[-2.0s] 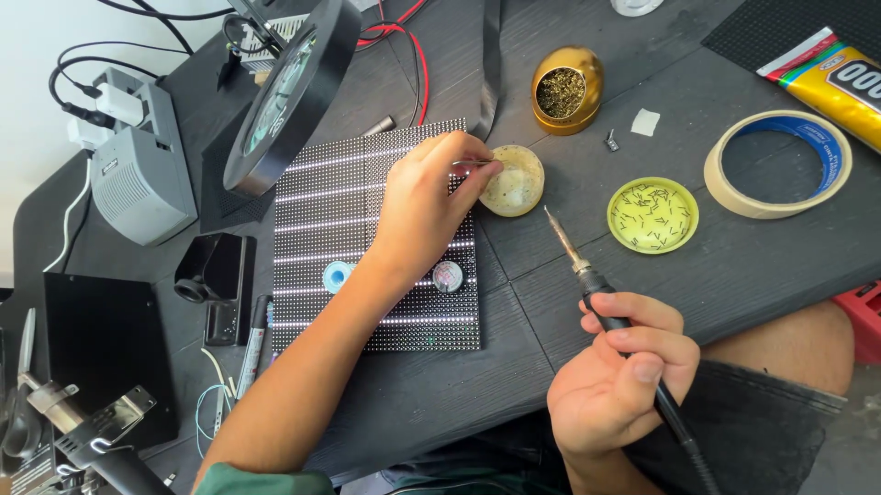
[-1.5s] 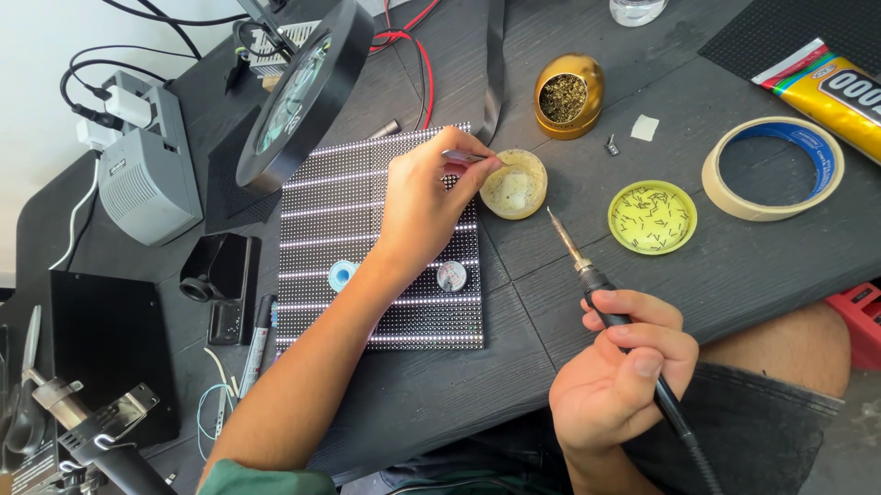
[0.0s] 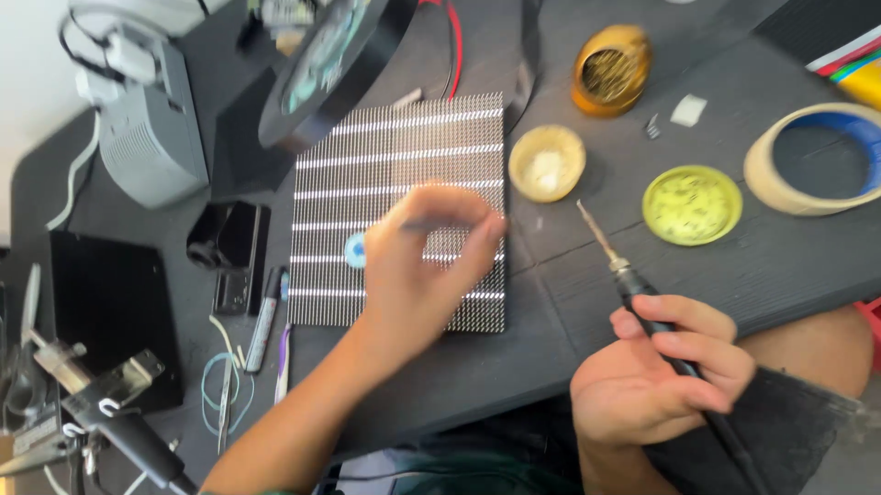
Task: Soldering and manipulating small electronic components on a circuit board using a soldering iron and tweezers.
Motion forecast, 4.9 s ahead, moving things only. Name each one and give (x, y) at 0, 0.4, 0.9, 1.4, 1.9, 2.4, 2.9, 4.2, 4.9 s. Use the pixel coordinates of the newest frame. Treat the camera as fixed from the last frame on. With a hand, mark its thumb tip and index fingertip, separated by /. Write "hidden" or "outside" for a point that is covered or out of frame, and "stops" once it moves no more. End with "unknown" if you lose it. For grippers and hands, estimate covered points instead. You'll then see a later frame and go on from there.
soldering iron with black handle: (652, 313) (542, 355) (555, 388) (589, 411) (548, 383) (544, 373) (559, 320) (545, 165) (601, 370)
silver curved tweezers: (447, 224) (412, 340) (420, 320) (421, 318) (421, 321) (394, 305) (296, 272) (331, 314) (375, 302)
gold tip cleaner pot with brass wool: (611, 71) (611, 71) (611, 71) (611, 71) (611, 71) (611, 71) (611, 71) (610, 102) (621, 164)
left hand: (494, 219)/(478, 222) (442, 319)/(426, 329) (449, 303)/(429, 308) (446, 299)/(427, 309) (446, 299)/(427, 313) (421, 297)/(409, 291) (310, 278)/(317, 263) (343, 316)/(352, 287) (380, 309)/(406, 297)
right hand: (718, 404)/(672, 346) (610, 454)/(582, 406) (579, 442)/(566, 433) (591, 412)/(604, 468) (538, 398)/(569, 433) (547, 409)/(571, 414) (584, 408)/(586, 365) (550, 158)/(545, 142) outside/(627, 392)

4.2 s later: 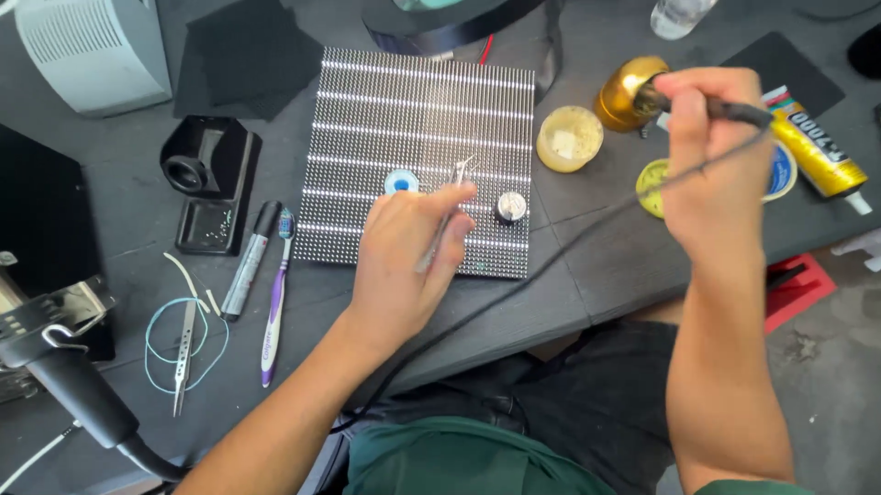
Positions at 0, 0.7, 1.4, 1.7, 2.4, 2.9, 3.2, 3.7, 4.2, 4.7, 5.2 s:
soldering iron with black handle: (674, 102) (713, 267) (571, 292) (570, 302) (571, 295) (568, 280) stops
silver curved tweezers: (443, 220) (494, 211) stops
gold tip cleaner pot with brass wool: (632, 94) (630, 147) stops
left hand: (459, 222)/(471, 194) (509, 213)/(519, 211) (504, 222)/(509, 203) stops
right hand: (694, 92)/(672, 85) (757, 361)/(730, 284) (582, 302)/(584, 320) (550, 292)/(564, 313) (605, 318)/(586, 318) (573, 310)/(593, 303) (578, 315)/(589, 306) (579, 312)/(588, 303) (575, 306)/(585, 306) stops

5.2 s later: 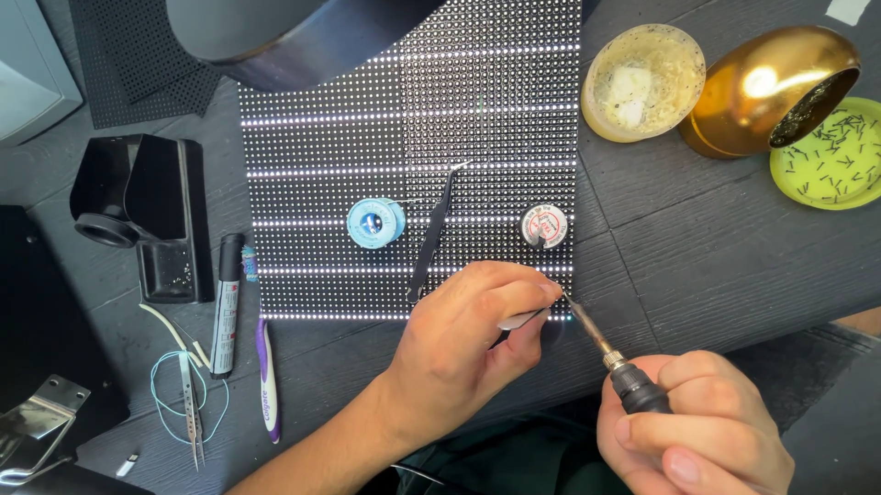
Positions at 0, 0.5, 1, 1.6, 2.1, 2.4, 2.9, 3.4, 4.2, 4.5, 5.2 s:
soldering iron with black handle: (641, 396) (642, 396) (642, 398) (665, 407) (669, 405) (669, 404) (667, 403) (667, 402) (667, 405) (671, 414) outside
silver curved tweezers: (526, 315) (527, 316) (526, 316) (528, 316) (518, 297) (514, 294) (522, 302) (523, 302) (523, 303) (511, 299) (477, 409)
left hand: (542, 314)/(549, 298) (541, 313)/(549, 297) (543, 314)/(550, 299) (542, 314)/(549, 298) (532, 303)/(540, 288) (528, 300)/(535, 284) (534, 306)/(542, 293) (534, 307)/(542, 293) (532, 304)/(544, 294) (530, 306)/(536, 289) (488, 406)/(515, 391)
right hand: (653, 479)/(674, 455) (655, 480)/(675, 455) (651, 465)/(675, 455) outside/(715, 480) (699, 473)/(732, 480) (698, 473)/(732, 480) outside/(722, 478) outside/(724, 476) outside/(723, 477) outside/(725, 480) outside

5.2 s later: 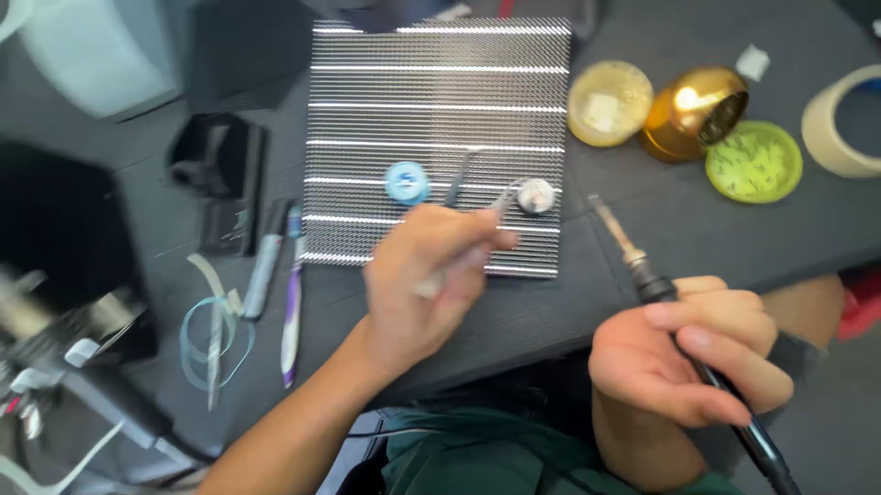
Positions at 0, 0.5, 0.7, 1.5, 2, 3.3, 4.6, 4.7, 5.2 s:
soldering iron with black handle: (674, 316) (496, 405) (420, 435) (80, 300) (168, 218) (205, 204) stops
silver curved tweezers: (471, 242) (520, 487) outside outside (126, 253) (343, 362) (498, 207) (493, 214) (486, 197)
left hand: (478, 249)/(496, 220) outside outside (55, 343)/(56, 300) (182, 263)/(130, 227) (351, 365)/(363, 338) (515, 198)/(519, 198) (527, 209)/(516, 209) (510, 211)/(515, 206)
right hand: (740, 419)/(706, 349) outside/(539, 395) outside/(459, 450) (520, 487)/(502, 428) (718, 366)/(690, 313) (643, 282)/(623, 256) (570, 272)/(571, 225) (565, 272)/(563, 223) (550, 280)/(552, 233)

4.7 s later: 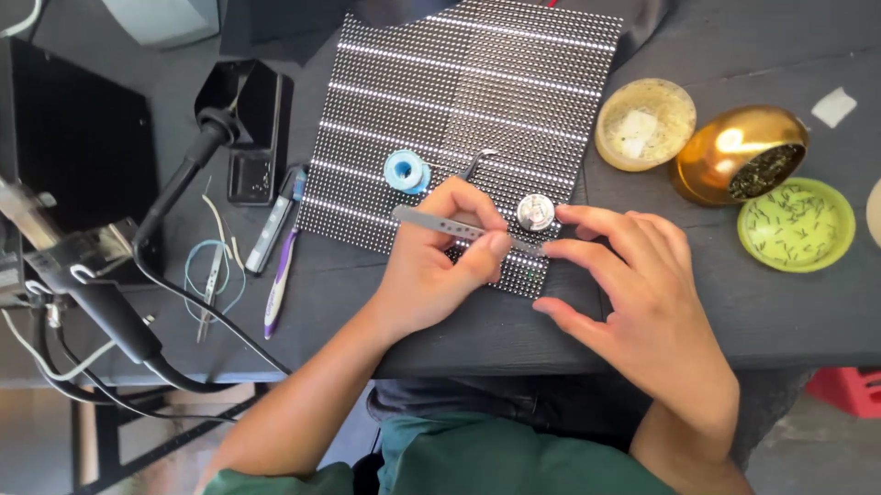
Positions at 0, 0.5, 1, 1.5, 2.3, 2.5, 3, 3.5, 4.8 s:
silver curved tweezers: (468, 232) (463, 214) (468, 258) (474, 270) (472, 268) (470, 267) (470, 266) (472, 268) (438, 186)
left hand: (505, 234)/(494, 232) (485, 234)/(492, 229) (484, 274)/(488, 270) (487, 282)/(494, 278) (485, 275)/(490, 276) (488, 277)/(492, 275) (489, 277)/(492, 275) (488, 277)/(492, 275) (464, 208)/(448, 211)
right hand: (538, 302)/(547, 252) (523, 305)/(536, 259) (518, 306)/(533, 261) (521, 305)/(534, 256) (521, 307)/(533, 258) (521, 306)/(533, 258) (523, 307)/(531, 258) (524, 306)/(532, 257) (526, 348)/(550, 266)

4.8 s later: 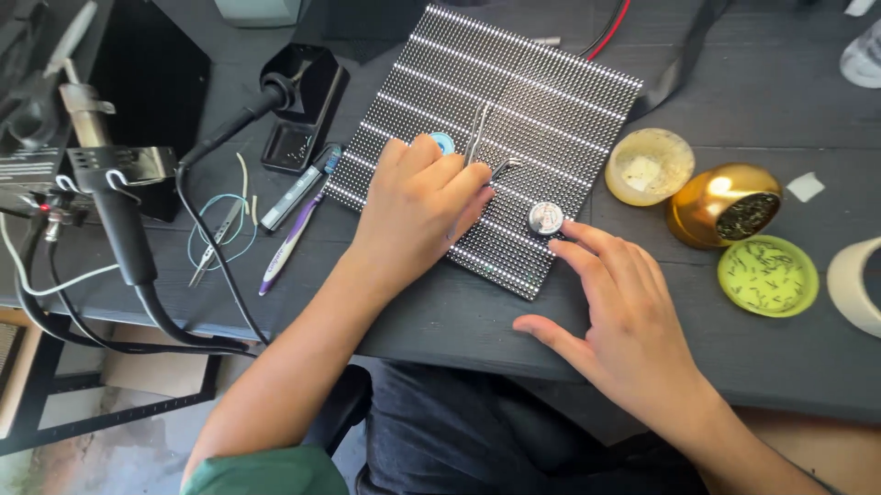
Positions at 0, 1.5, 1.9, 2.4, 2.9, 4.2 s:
silver curved tweezers: (471, 158) (476, 235) (468, 221) (471, 230) (474, 244) (473, 244)
black curved tweezers: (482, 186) (611, 282) (591, 279) (581, 280) stops
left hand: (488, 183)/(475, 181) (498, 248)/(507, 236) (491, 236)/(494, 224) (489, 250)/(492, 239) (499, 254)/(494, 248) (497, 254)/(495, 254)
right hand: (518, 321)/(555, 244) (569, 276)/(551, 261) (559, 284)/(565, 260) (553, 281)/(558, 263) stops

